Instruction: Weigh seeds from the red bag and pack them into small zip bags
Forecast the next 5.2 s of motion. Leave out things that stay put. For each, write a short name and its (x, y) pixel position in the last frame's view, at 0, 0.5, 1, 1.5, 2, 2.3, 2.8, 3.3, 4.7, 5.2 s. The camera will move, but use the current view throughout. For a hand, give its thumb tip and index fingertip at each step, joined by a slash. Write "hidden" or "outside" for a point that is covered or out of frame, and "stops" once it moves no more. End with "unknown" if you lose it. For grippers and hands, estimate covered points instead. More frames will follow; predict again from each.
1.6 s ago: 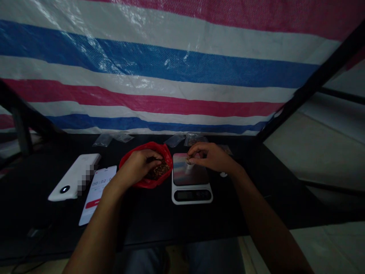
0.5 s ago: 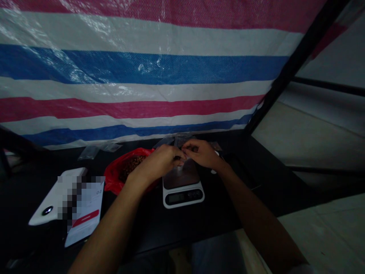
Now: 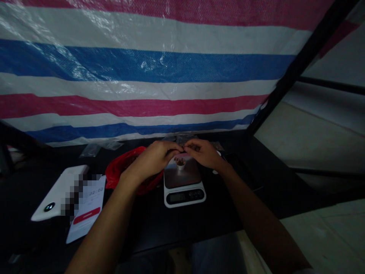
left hand: (179, 153)/(186, 154) (176, 154)/(181, 147) (158, 185)/(163, 186) (177, 160)/(180, 162) (145, 177)/(154, 174) (153, 176)/(160, 170) (155, 173)/(161, 173) (151, 168)/(156, 169) unknown
right hand: (185, 149)/(183, 151) (185, 149)/(183, 151) (183, 152)/(180, 153) (185, 151)/(182, 153) (185, 150)/(182, 152) (184, 151)/(181, 153) (184, 152)/(181, 154) (186, 151)/(182, 153) (193, 144)/(190, 137) (190, 147)/(189, 143)

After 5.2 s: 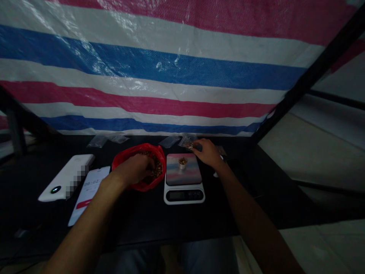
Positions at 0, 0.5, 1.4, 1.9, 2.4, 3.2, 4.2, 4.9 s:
small zip bag of seeds: (189, 142) (193, 142) (201, 155) hidden hidden hidden hidden hidden
left hand: (149, 172)/(154, 173) (161, 160)/(166, 163) (185, 159)/(192, 156) (176, 154)/(181, 152) (180, 155)/(185, 156) (183, 175)/(183, 176) (171, 156)/(171, 158) (155, 173)/(159, 173)
right hand: (193, 149)/(192, 144) (201, 143)/(199, 145) (202, 155)/(202, 156) (190, 172)/(187, 174) (189, 161)/(187, 161) (189, 159)/(186, 160) (187, 158)/(183, 156) (185, 155)/(182, 157)

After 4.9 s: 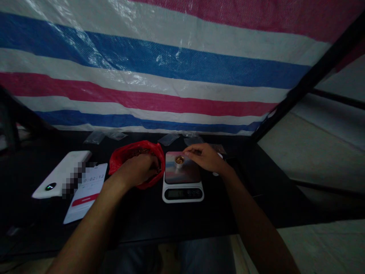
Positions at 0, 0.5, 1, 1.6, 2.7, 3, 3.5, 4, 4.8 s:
left hand: (154, 170)/(158, 171) (140, 183)/(143, 182) (132, 174)/(145, 172) (146, 159)/(151, 159) (182, 159)/(185, 162) (181, 161)/(186, 161) (179, 162)/(185, 163) (173, 160)/(186, 164) (178, 155)/(185, 153)
right hand: (185, 153)/(182, 155) (186, 151)/(183, 154) (187, 152)/(183, 154) (188, 151)/(184, 154) (184, 157)/(185, 158) (185, 158)/(184, 158) (191, 169)/(189, 170) (186, 161)/(184, 159) (185, 153)/(182, 152)

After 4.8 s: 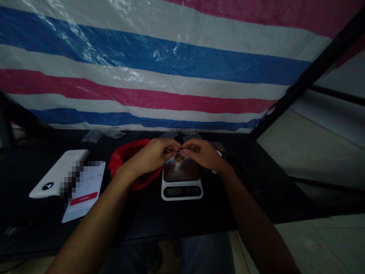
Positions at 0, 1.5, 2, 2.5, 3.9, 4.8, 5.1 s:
left hand: (176, 153)/(183, 151) (171, 162)/(175, 165) (176, 153)/(180, 154) (174, 153)/(181, 154) (174, 154)/(181, 153) (175, 153)/(180, 151) (176, 153)/(180, 149)
right hand: (183, 151)/(180, 150) (182, 154)/(180, 155) (186, 147)/(183, 151) (188, 144)/(186, 147) (183, 155)/(180, 155) (188, 146)/(184, 146) (188, 146)/(184, 146)

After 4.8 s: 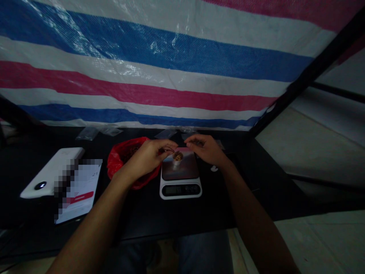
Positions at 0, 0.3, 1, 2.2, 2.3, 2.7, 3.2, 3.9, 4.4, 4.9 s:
small clear plastic cup: (177, 159) (177, 159) (177, 159) (177, 159) (177, 159) (177, 159) (177, 160) (181, 151) (174, 138) (182, 153)
small clear zip bag: (189, 135) (189, 135) (192, 137) (163, 138) (161, 139) (163, 149) (164, 157) (166, 152) (165, 146) (159, 139)
left hand: (174, 151)/(179, 149) (174, 151)/(179, 147) (169, 145)/(173, 142) (175, 147)/(169, 122) (172, 146)/(169, 127) (171, 156)/(169, 141) (169, 166)/(169, 155) (175, 160)/(172, 151) (176, 152)/(175, 143) (169, 140)/(168, 137)
right hand: (187, 144)/(183, 144) (187, 144)/(183, 144) (201, 138)/(197, 136) (167, 137)/(165, 137) (163, 139)/(161, 139) (181, 143)/(176, 139) (180, 164)/(177, 153) (177, 155)/(171, 144) (173, 146)/(164, 131) (181, 159)/(176, 149)

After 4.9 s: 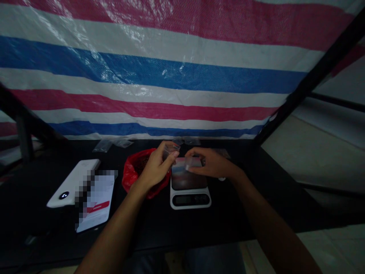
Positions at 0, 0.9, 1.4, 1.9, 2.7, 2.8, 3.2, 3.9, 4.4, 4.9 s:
small clear zip bag: (171, 151) (197, 145) (197, 149) stops
left hand: (179, 152)/(178, 148) (197, 151)/(198, 145) (181, 147)/(181, 149) (142, 173)/(145, 167) (133, 167)/(143, 162) (136, 163)/(141, 159) (156, 177)/(163, 164) (168, 157)/(175, 156) (189, 166)/(194, 169) (192, 169)/(198, 167)
right hand: (190, 169)/(185, 159) (208, 158)/(202, 153) (207, 152)/(204, 151) (202, 152)/(201, 153) (202, 153)/(200, 155) (202, 153)/(200, 155) (201, 154)/(199, 157) (201, 154)/(198, 157) (201, 155)/(198, 158) (205, 185)/(206, 185)

